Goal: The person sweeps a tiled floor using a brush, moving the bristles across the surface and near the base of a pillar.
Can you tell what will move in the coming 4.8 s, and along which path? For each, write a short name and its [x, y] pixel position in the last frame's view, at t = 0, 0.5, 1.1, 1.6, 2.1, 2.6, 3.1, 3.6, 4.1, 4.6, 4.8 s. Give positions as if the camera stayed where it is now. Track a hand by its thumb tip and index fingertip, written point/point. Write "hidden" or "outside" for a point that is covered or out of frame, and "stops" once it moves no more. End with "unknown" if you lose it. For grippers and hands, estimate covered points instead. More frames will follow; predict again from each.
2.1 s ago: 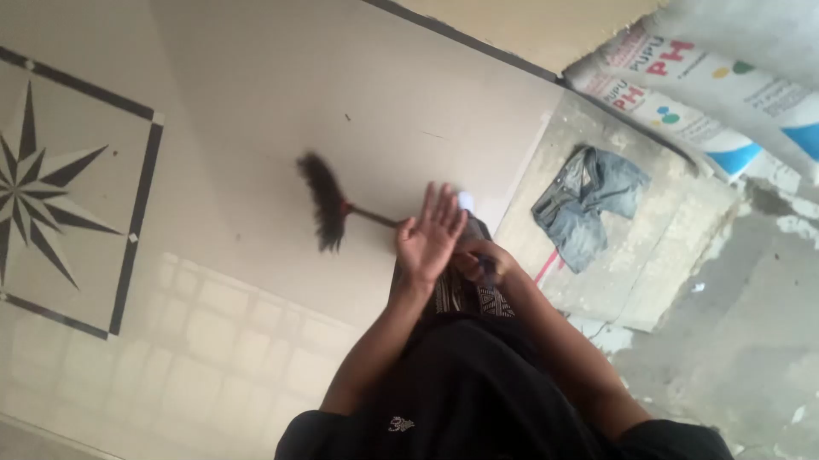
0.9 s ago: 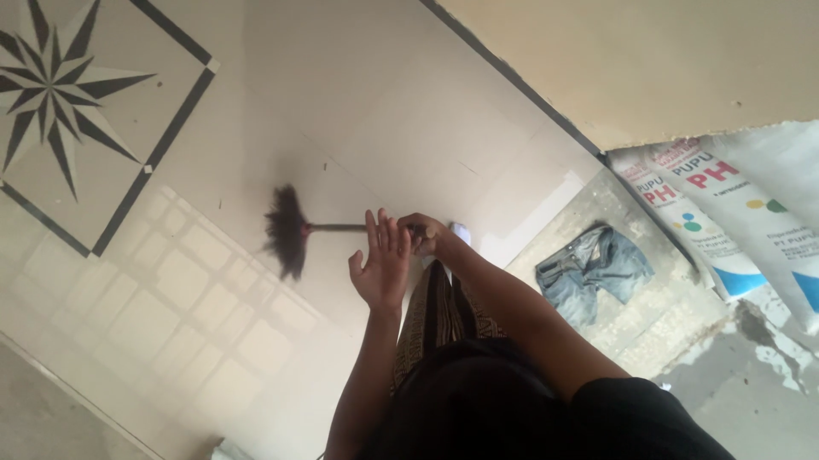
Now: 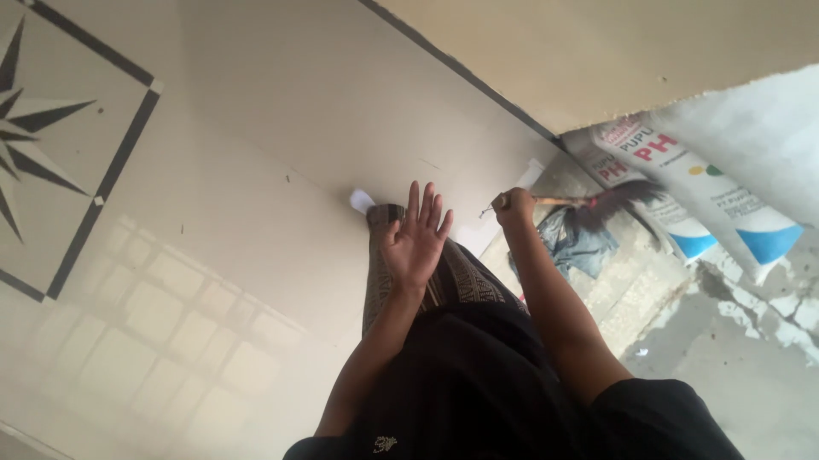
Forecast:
broom with dark bristles and wooden handle: [573, 202] [367, 156] [145, 137] [328, 97] [342, 32] [154, 105] [174, 6] [184, 6] [30, 134] [59, 6] [74, 24]
left hand: [397, 221]/[415, 183] [262, 198]/[273, 159] [181, 169]/[190, 131] [186, 98]/[205, 57] [167, 66]/[189, 38] [120, 70]/[131, 43] [128, 61]/[127, 20] [32, 71]/[40, 45] outside outside outside
right hand: [507, 190]/[511, 190] [357, 210]/[357, 208] [252, 181]/[252, 176] [328, 164]/[329, 168] [327, 44]/[328, 51] [211, 114]/[204, 113] [261, 55]/[270, 56] [186, 50]/[193, 45] [101, 95]/[110, 113] [126, 33]/[124, 25] [107, 73]/[106, 61]

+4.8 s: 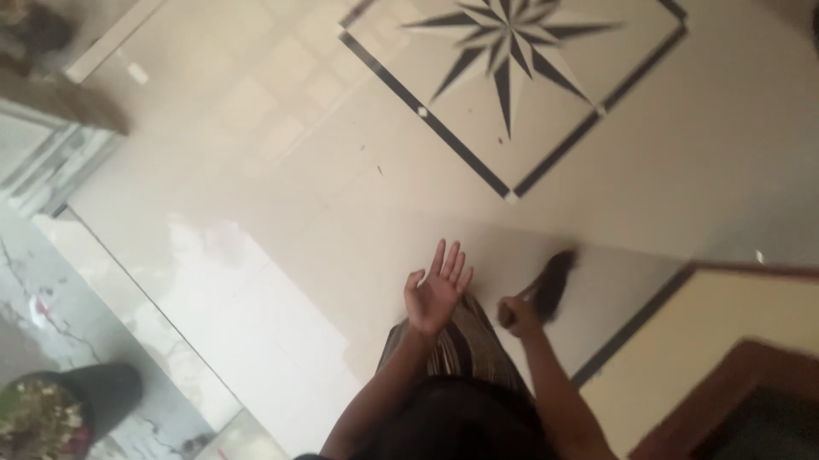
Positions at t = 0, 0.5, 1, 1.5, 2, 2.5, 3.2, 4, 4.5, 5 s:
broom with dark bristles and wooden handle: [536, 293] [401, 199] [323, 277] [356, 427] [379, 225] [299, 266] outside [272, 253] [180, 315] outside
left hand: [424, 270]/[444, 241] [384, 284]/[394, 247] [345, 308]/[342, 271] [313, 361]/[302, 324] [317, 367]/[309, 330] [271, 387]/[263, 346] outside/[166, 428] [188, 446]/[194, 405] [148, 443]/[151, 403] [84, 452]/[88, 411]
right hand: [495, 296]/[504, 304] [454, 250]/[459, 258] [448, 327]/[447, 322] [389, 393]/[390, 393] [420, 260]/[425, 258] [393, 324]/[395, 318] [305, 458]/[311, 454] [309, 304]/[318, 307] [280, 356]/[285, 345] [239, 440]/[246, 428]

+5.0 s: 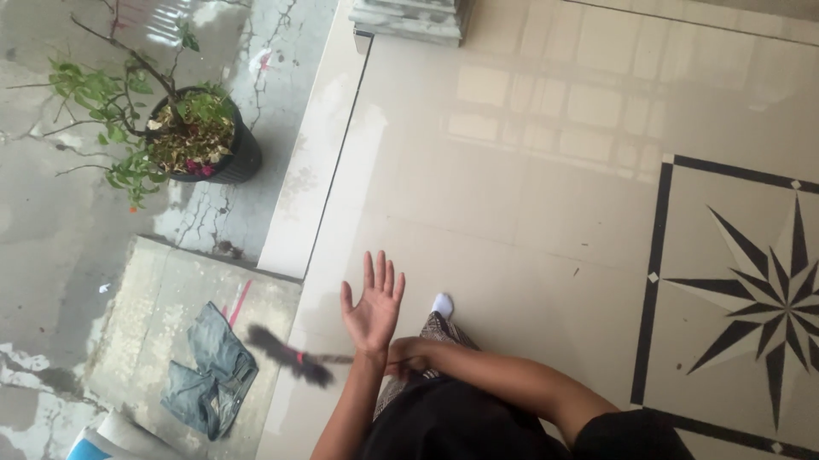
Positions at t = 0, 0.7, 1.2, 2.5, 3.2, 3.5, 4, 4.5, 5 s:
broom with dark bristles and wooden handle: [316, 358] [497, 225] [452, 190] [449, 168] [407, 136] [313, 151] [282, 188] [465, 75] [430, 47]
left hand: [344, 280]/[367, 254] [353, 259]/[380, 235] [356, 217]/[385, 198] [313, 160]/[343, 147] [320, 143]/[352, 130] [288, 132]/[315, 115] [274, 93]/[298, 74] [326, 66]/[352, 51] [341, 52]/[366, 36]
right hand: [379, 368]/[391, 365] [497, 273]/[499, 272] [467, 288]/[471, 290] [444, 206]/[444, 209] [420, 219]/[424, 225] [372, 219]/[375, 219] [327, 188]/[335, 189] [460, 117]/[463, 114] [447, 119]/[452, 121]

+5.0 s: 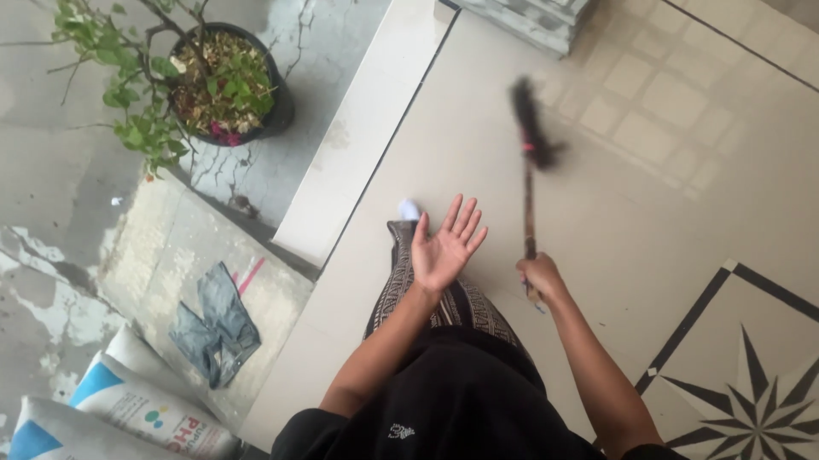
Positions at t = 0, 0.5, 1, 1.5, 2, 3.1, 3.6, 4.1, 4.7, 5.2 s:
broom with dark bristles and wooden handle: [529, 167] [340, 205] [397, 159] [567, 108] [484, 33] [606, 38] outside outside outside outside
left hand: [424, 212]/[460, 197] [361, 143]/[394, 117] [330, 105]/[360, 82] [363, 75]/[398, 59] [407, 4]/outside outside outside outside outside outside
right hand: [519, 267]/[523, 269] [420, 261]/[424, 261] [424, 190]/[427, 190] [510, 148]/[509, 149] [495, 142]/[499, 147] [534, 70]/[536, 69] outside [413, 6]/[417, 11] outside [374, 28]/[379, 33]

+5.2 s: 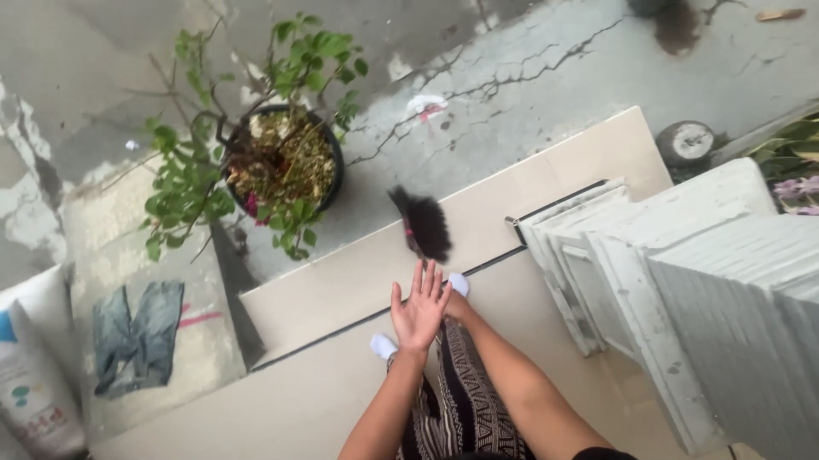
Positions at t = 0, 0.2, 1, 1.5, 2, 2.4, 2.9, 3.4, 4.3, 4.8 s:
broom with dark bristles and wooden handle: [413, 241] [399, 231] [403, 285] [313, 308] [388, 288] [293, 338] [171, 353] [156, 367] [313, 296] [301, 336]
left hand: [394, 282]/[420, 261] [378, 300]/[405, 277] [266, 379]/[293, 344] [229, 422]/[254, 380] [235, 440]/[259, 396] outside/[195, 423] outside/[118, 452] outside/[112, 456] [150, 434]/[176, 393] [172, 459]/[186, 414]
right hand: [426, 300]/[429, 298] [434, 315]/[433, 315] [398, 335]/[405, 337] [373, 375]/[369, 373] [416, 356]/[423, 360] [302, 379]/[303, 378] [232, 437]/[236, 439] [206, 392]/[206, 391] [330, 365]/[342, 361] [304, 381]/[304, 383]

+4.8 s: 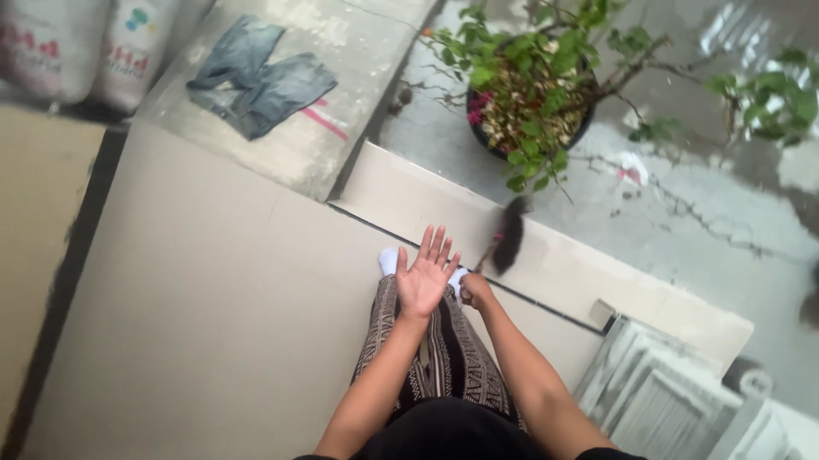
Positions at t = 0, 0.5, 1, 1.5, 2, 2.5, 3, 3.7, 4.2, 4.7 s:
broom with dark bristles and wooden handle: [494, 245] [378, 192] [368, 244] [365, 365] outside [290, 400] [366, 423] outside outside outside
left hand: [400, 247]/[432, 226] [350, 298]/[374, 265] [316, 419]/[329, 377] outside outside outside outside outside outside outside
right hand: [458, 275]/[458, 276] [429, 284]/[433, 290] [423, 322]/[427, 322] [419, 406]/[424, 401] outside [374, 371]/[387, 361] [387, 419]/[392, 420] outside outside outside

